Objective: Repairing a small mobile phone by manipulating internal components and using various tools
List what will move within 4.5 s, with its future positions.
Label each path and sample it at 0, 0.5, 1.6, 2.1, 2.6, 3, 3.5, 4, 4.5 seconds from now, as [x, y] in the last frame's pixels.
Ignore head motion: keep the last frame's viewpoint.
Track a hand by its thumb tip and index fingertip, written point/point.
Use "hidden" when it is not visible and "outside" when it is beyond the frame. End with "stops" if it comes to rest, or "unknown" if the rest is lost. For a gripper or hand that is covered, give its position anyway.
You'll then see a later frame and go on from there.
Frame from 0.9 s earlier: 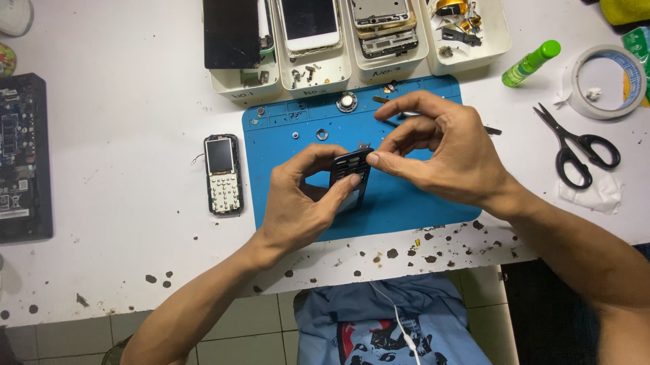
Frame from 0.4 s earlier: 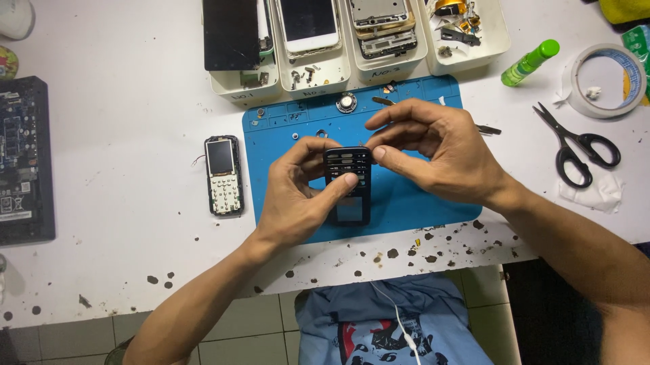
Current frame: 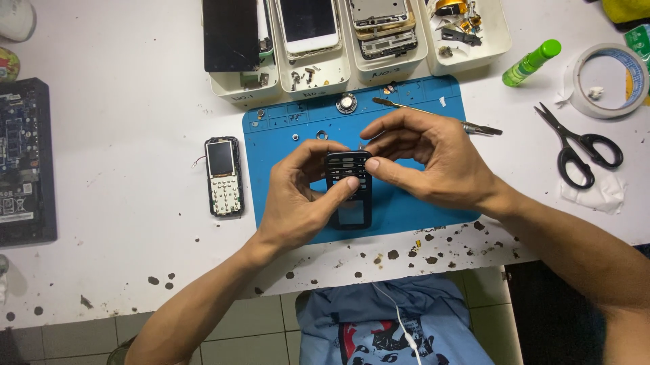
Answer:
left hand: [357, 180]/[347, 154] [355, 178]/[351, 155] [345, 176]/[349, 163] [348, 176]/[351, 162] [342, 173]/[352, 162] [339, 170]/[349, 161] [345, 173]/[353, 163] [338, 167]/[347, 158] [345, 173]/[353, 164]
right hand: [368, 169]/[363, 137] [365, 168]/[359, 133] [369, 167]/[361, 127] [365, 164]/[365, 163] [368, 158]/[369, 162] [369, 156]/[363, 161] [368, 158]/[366, 166] [374, 153]/[364, 154] [369, 159]/[367, 164]

